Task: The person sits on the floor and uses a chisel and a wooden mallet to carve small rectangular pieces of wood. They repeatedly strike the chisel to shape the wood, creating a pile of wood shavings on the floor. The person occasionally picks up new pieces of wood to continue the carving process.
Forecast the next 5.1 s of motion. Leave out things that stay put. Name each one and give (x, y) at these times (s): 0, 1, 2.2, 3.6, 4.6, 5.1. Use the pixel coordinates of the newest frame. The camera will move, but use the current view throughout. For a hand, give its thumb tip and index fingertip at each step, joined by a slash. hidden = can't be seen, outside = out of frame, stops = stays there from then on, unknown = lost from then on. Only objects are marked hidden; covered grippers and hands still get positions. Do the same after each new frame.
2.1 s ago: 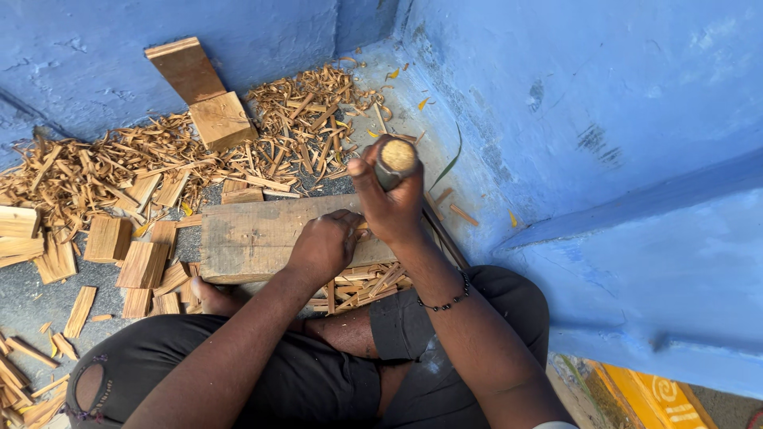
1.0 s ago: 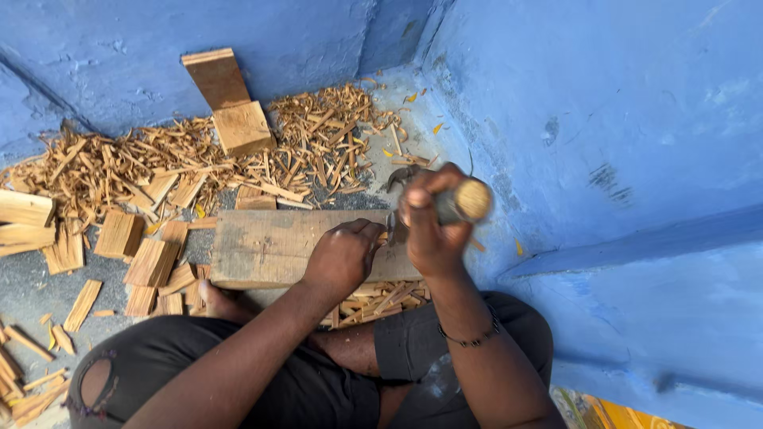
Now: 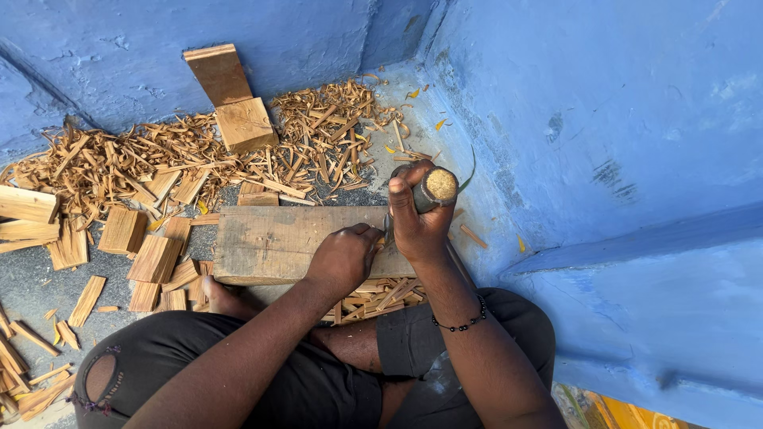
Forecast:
left hand: (373, 248)/(377, 235) (371, 248)/(374, 240) (364, 246)/(371, 233) (366, 242)/(372, 232) stops
right hand: (392, 182)/(404, 193) (379, 189)/(392, 197) (392, 180)/(403, 191) (375, 179)/(389, 186) (407, 187)/(419, 191) (386, 183)/(399, 187)

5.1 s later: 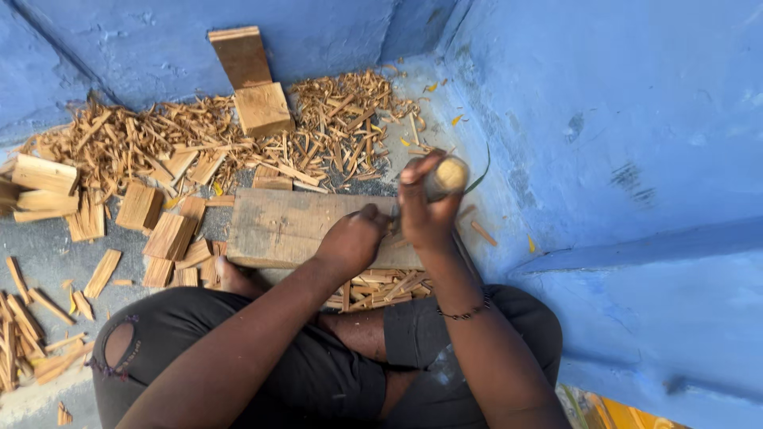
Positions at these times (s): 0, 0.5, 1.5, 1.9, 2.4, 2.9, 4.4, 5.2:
chisel knife with round grey handle: (432, 191) (421, 195) (428, 180) (427, 181) (448, 202) (442, 198) (426, 196) (424, 196)
left hand: (380, 231)/(387, 222) (378, 234)/(384, 224) (383, 236)/(386, 223) (384, 236)/(383, 226) (382, 234)/(388, 221) (371, 239)/(386, 224) stops
right hand: (407, 175)/(420, 179) (398, 179)/(409, 184) (396, 165)/(410, 172) (393, 169)/(404, 178) (411, 185)/(427, 195) (417, 185)/(431, 189) (397, 177)/(411, 188) (401, 173)/(415, 180)

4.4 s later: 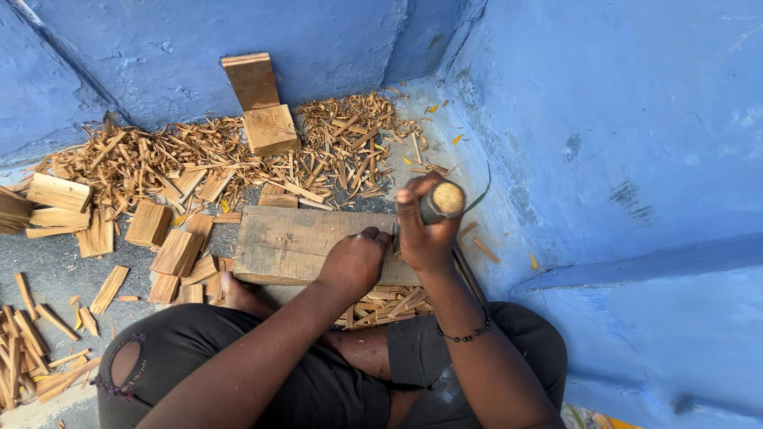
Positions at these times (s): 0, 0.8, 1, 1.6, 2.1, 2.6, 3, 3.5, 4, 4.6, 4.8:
left hand: (372, 253)/(381, 240) (370, 252)/(380, 241) (371, 249)/(379, 240) (370, 247)/(378, 238) (372, 249)/(380, 239) (371, 247)/(380, 236) (371, 246)/(379, 239) (379, 242)/(383, 233) (387, 248)/(389, 239) stops
right hand: (400, 190)/(414, 202) (405, 187)/(418, 194) (408, 190)/(421, 199) (398, 190)/(411, 197) (409, 196)/(423, 203) (412, 196)/(422, 203) (397, 186)/(409, 192) (421, 181)/(434, 187) (421, 191)/(432, 199) (405, 187)/(418, 192) (403, 184)/(413, 192)

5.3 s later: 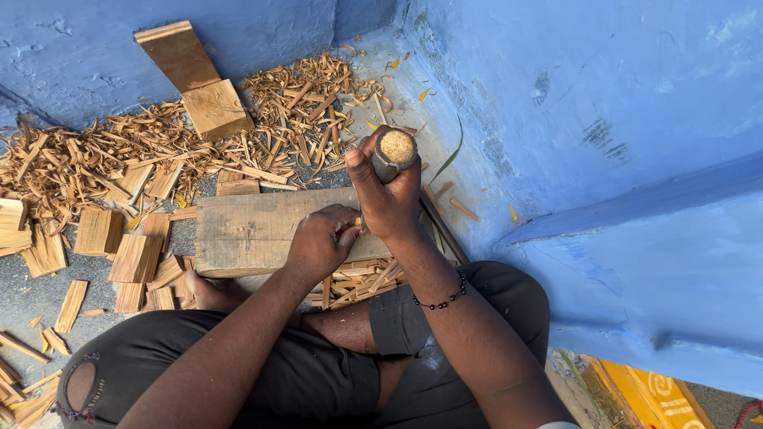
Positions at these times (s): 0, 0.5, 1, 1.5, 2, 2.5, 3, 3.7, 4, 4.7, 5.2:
chisel knife with round grey handle: (385, 167) (384, 164) (375, 169) (377, 185) (381, 189) (381, 194) (378, 185) (372, 189) (389, 194) (368, 191) (390, 188)
small thin wooden stick: (356, 222) (357, 225) (354, 223) (350, 227) (351, 225) (350, 218) (349, 223) (348, 221) (355, 224) (349, 228) (341, 219)
left hand: (359, 232)/(357, 222) (358, 235)/(359, 225) (360, 232)/(359, 224) (352, 233)/(354, 222) (349, 231)/(351, 219) (345, 228)/(345, 218) (350, 232)/(347, 222) (352, 231)/(346, 225) (350, 232)/(346, 224) (345, 239)/(342, 224) (333, 233)/(334, 219)
right hand: (350, 154)/(362, 165) (349, 153)/(362, 166) (337, 159)/(355, 165) (341, 169)/(359, 170) (346, 179)/(363, 182) (347, 185)/(363, 190) (349, 168)/(367, 171) (346, 174)/(359, 178) (357, 175)/(371, 176) (337, 177)/(350, 186) (377, 162)/(390, 167)

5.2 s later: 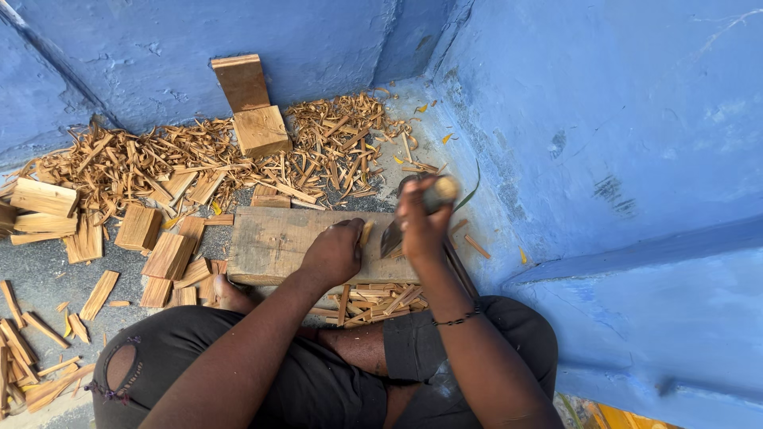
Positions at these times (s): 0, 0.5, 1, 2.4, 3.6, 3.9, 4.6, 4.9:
chisel knife with round grey handle: (418, 211) (470, 200) (479, 206) (540, 236) (527, 236) (521, 237) (511, 245) (509, 245)
small thin wooden stick: (365, 235) (376, 226) (374, 243) hidden hidden hidden (450, 189) (458, 195)
short brown wood sliver: (458, 226) (458, 226) (458, 226) (458, 226) hidden hidden (444, 201) (454, 201)
left hand: (356, 247)/(358, 234) (364, 235)/(365, 245) (360, 233)/(354, 252) (446, 216)/(443, 210) (440, 197)/(437, 196) (448, 217)/(433, 204) (448, 204)/(448, 193) (450, 208)/(447, 197)
right hand: (410, 186)/(420, 192) (502, 161)/(490, 176) (525, 162)/(503, 183) (551, 201)/(547, 219) (558, 202)/(546, 220) (555, 202)/(542, 220) (545, 208)/(534, 224) (540, 213)/(528, 229)

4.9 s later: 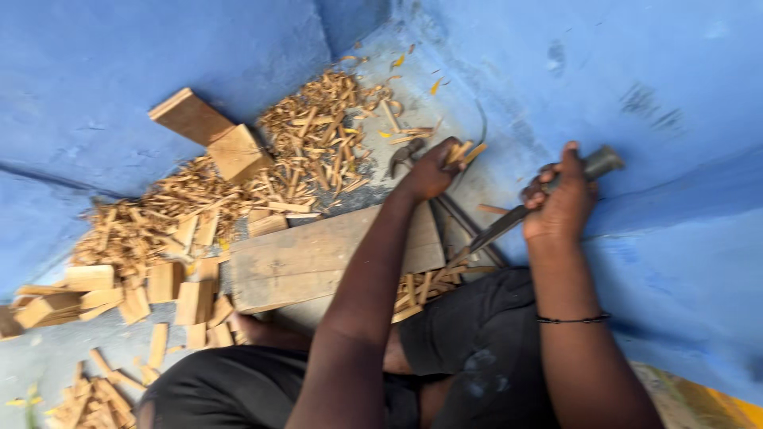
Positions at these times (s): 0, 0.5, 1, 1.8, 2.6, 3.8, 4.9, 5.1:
chisel knife with round grey handle: (542, 197) (570, 187) (576, 174) (521, 181) (480, 179) (371, 285) (385, 268) (392, 250)
small thin wooden stick: (459, 153) (367, 256) (367, 256) (367, 256) (367, 256) hidden hidden hidden
short brown wood sliver: (473, 153) (506, 183) hidden hidden hidden hidden hidden hidden
rectangular wooden piece: (192, 302) (192, 302) (192, 302) (192, 302) hidden (250, 234) (328, 258) (337, 269)
left hand: (466, 164)/(461, 151) (486, 196)/(496, 177) (505, 212)/(511, 198) (425, 336)/(417, 285) (229, 261)/(208, 252) (251, 223)/(260, 221) (330, 272)/(329, 267) (348, 276)/(347, 261)
right hand: (575, 142)/(564, 168) (587, 138)/(583, 161) (592, 127)/(584, 155) (492, 154)/(507, 172) (449, 173)/(467, 184) (343, 301)/(354, 292) (349, 279)/(369, 276) (359, 257)/(379, 254)

